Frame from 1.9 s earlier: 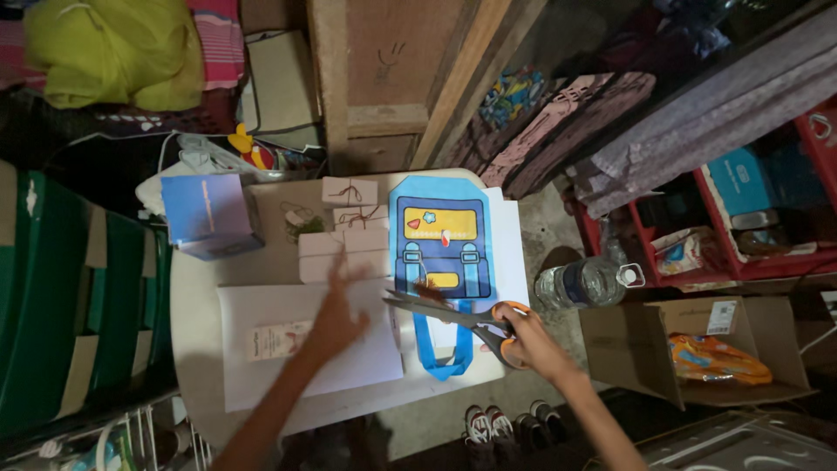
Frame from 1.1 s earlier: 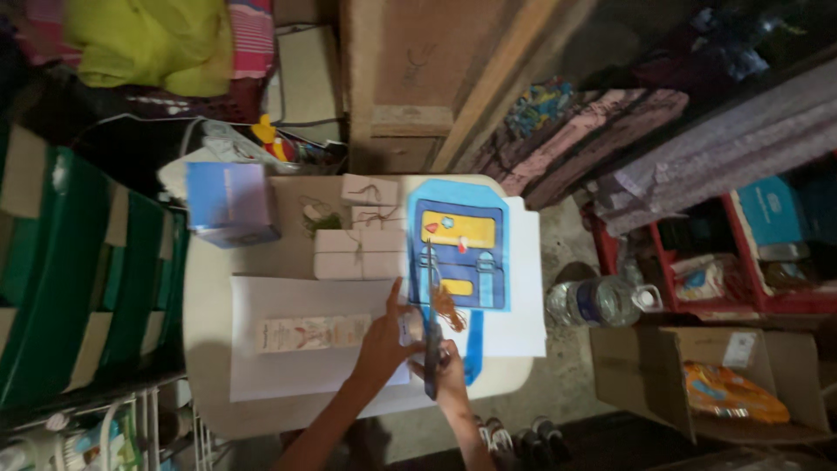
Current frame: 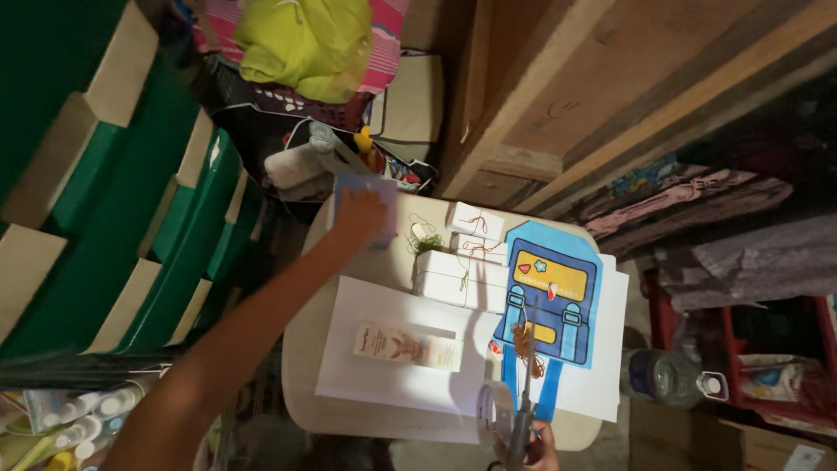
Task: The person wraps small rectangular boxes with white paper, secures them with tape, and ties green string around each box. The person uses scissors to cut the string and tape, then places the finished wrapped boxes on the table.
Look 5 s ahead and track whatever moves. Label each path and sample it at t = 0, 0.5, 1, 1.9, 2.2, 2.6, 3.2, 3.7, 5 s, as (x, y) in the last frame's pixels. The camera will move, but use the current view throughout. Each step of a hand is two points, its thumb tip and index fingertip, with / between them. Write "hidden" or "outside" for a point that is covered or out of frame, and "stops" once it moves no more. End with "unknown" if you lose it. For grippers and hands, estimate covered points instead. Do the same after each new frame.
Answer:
orange-handled scissors: (526, 399) (572, 404) (566, 421) (643, 469) outside (649, 467) outside outside (490, 295)
roll of clear tape: (494, 416) (493, 392) (494, 399) (539, 413) (561, 450) (564, 468) outside outside (398, 417)
left hand: (386, 229)/(377, 212) (424, 267)/(434, 239) (495, 393)/(496, 359) (550, 465)/(563, 418) outside/(566, 379) outside/(610, 424) outside outside (402, 454)/(401, 431)
right hand: (505, 433)/(522, 417) (499, 434)/(523, 407) (496, 450)/(533, 413) outside/(578, 421) outside/(595, 434) outside/(598, 438) outside outside (487, 315)/(503, 313)

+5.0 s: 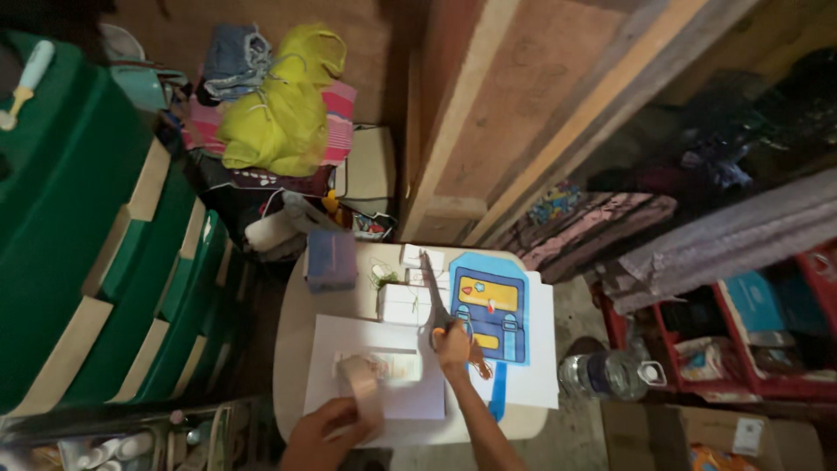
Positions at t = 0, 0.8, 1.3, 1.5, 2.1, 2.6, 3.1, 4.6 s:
roll of clear tape: (360, 396) (472, 359) (546, 448) (555, 461) outside outside outside (456, 277)
left hand: (365, 425)/(366, 412) (497, 394)/(486, 382) (575, 465)/(546, 434) outside/(555, 457) outside outside outside (394, 214)/(404, 203)
right hand: (438, 326)/(451, 323) (493, 403)/(492, 375) outside/(563, 417) outside/(572, 429) outside/(559, 456) outside/(566, 454) outside/(561, 465) (458, 295)/(438, 290)

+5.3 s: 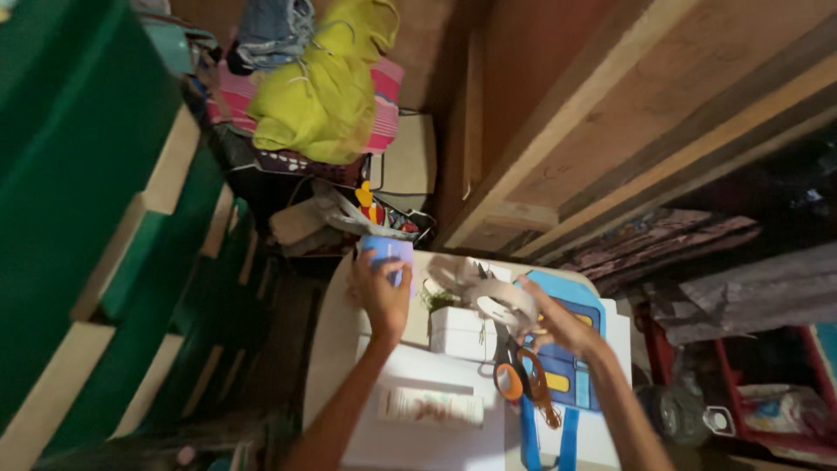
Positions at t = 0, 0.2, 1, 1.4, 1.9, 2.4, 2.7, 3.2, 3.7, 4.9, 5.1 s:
orange-handled scissors: (511, 351) (511, 351) (511, 351) (511, 351) (518, 359) (433, 383) (435, 349) (499, 433) (647, 349) (523, 230) (517, 230)
roll of clear tape: (506, 307) (499, 283) (494, 258) (492, 274) (493, 279) (490, 284) (485, 286) (524, 283) (548, 338) (494, 261) (488, 261)
left hand: (410, 268)/(401, 268) (409, 273)/(401, 274) (480, 278)/(486, 246) (474, 285)/(486, 273) (470, 291)/(481, 281) (473, 292)/(482, 282) (468, 292)/(479, 279) (506, 290)/(519, 274) (538, 305)/(549, 276) (422, 235)/(410, 222) (417, 241)/(415, 238)
right hand: (532, 287)/(511, 307) (501, 278)/(504, 280) (481, 263)/(506, 256) (531, 370)/(559, 347) (510, 386)/(527, 381) (434, 392)/(425, 404) (428, 363)/(419, 389) (480, 395)/(476, 401) (563, 365)/(571, 352) (506, 255)/(513, 247) (499, 258)/(506, 248)

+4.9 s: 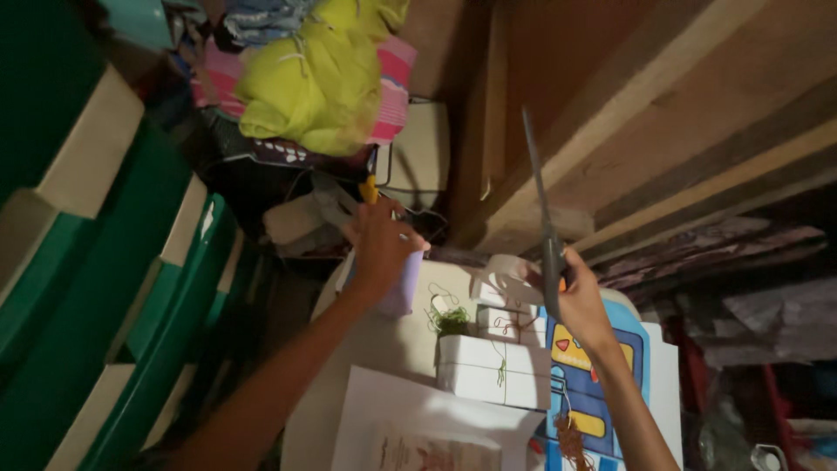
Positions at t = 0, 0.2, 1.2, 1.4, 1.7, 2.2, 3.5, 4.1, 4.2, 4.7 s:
orange-handled scissors: (549, 242) (540, 242) (563, 254) (545, 392) (461, 392) (459, 353) outside outside (731, 436) outside
roll of clear tape: (513, 279) (507, 283) (505, 295) (511, 298) (512, 293) (518, 294) (610, 399) (588, 422) (571, 404) (532, 383)
left hand: (425, 245)/(412, 229) (420, 251)/(417, 248) (489, 278)/(499, 275) (499, 271)/(508, 271) (500, 267)/(509, 269) (508, 270)/(518, 269) (650, 384)/(625, 383) (671, 373)/(656, 368) (695, 367)/(682, 365) (683, 389)/(675, 386)
right hand: (527, 272)/(536, 263) (519, 275)/(528, 263) (543, 288)/(548, 288) (530, 368)/(534, 373) (467, 390)/(463, 408) (449, 375)/(441, 398) outside/(740, 455) (695, 470)/(704, 463) (672, 454)/(673, 445) outside

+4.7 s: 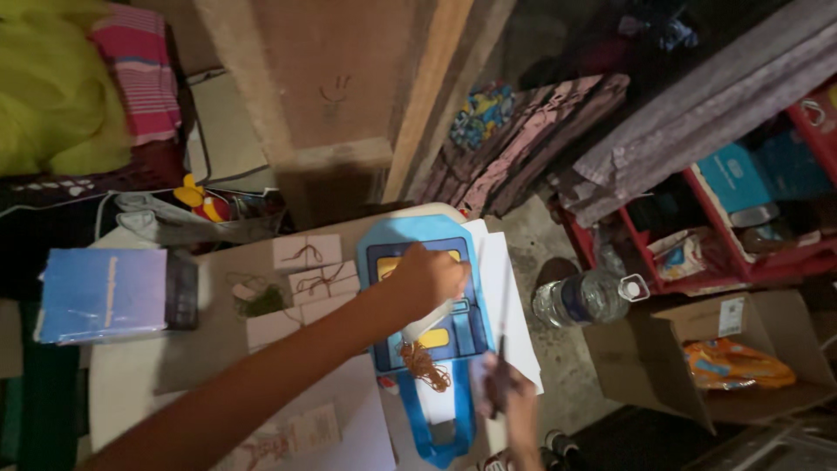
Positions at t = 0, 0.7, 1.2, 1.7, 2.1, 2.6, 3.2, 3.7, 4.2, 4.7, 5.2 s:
orange-handled scissors: (501, 364) (515, 389) (496, 348) (496, 281) (462, 290) (450, 292) stops
roll of clear tape: (426, 321) (421, 332) (427, 329) (442, 303) stops
white paper sheet: (301, 425) (301, 425) (301, 425) (301, 425) (301, 425) (301, 425) (308, 425) (311, 429) (310, 425) (299, 416) (290, 412)
left hand: (460, 287)/(453, 287) (474, 306)/(469, 306) (491, 297)/(485, 290) (265, 407)/(262, 393) outside outside outside outside outside outside (273, 461)/(266, 459)
right hand: (496, 373)/(488, 374) (522, 435)/(541, 388) (505, 383)/(512, 367) (494, 294)/(492, 294) (455, 315)/(471, 314) outside outside/(443, 461) outside/(358, 445) outside/(367, 435) outside/(328, 427) (307, 439)/(324, 387)

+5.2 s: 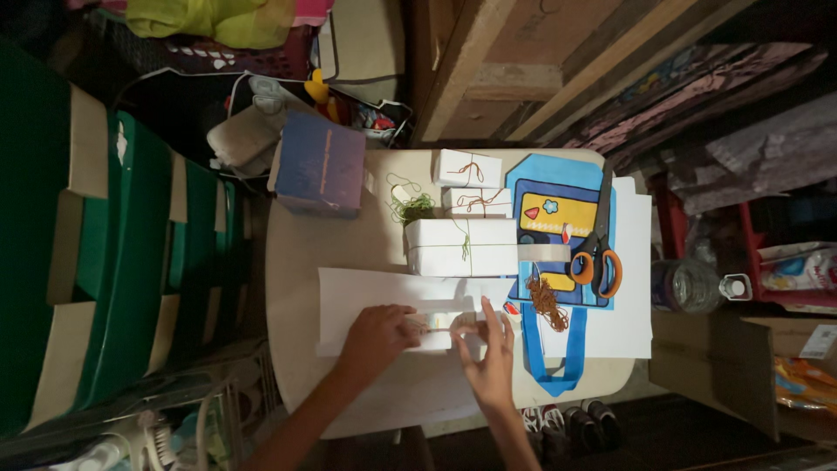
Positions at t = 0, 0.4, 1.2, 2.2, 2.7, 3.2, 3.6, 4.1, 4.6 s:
left hand: (417, 348)/(409, 345) (411, 336)/(407, 311) (404, 335)/(410, 316) (403, 336)/(408, 317) (395, 337)/(409, 318) (412, 333)/(409, 309) (403, 281)/(402, 262) (400, 326)/(416, 310) (437, 325)/(458, 308)
right hand: (454, 337)/(483, 296) (465, 332)/(468, 313) (413, 369)/(414, 362) (418, 332)/(429, 333) (418, 332)/(431, 328) (446, 326)/(482, 309) (430, 359)/(424, 332) (446, 351)/(427, 324) (445, 352)/(430, 329)

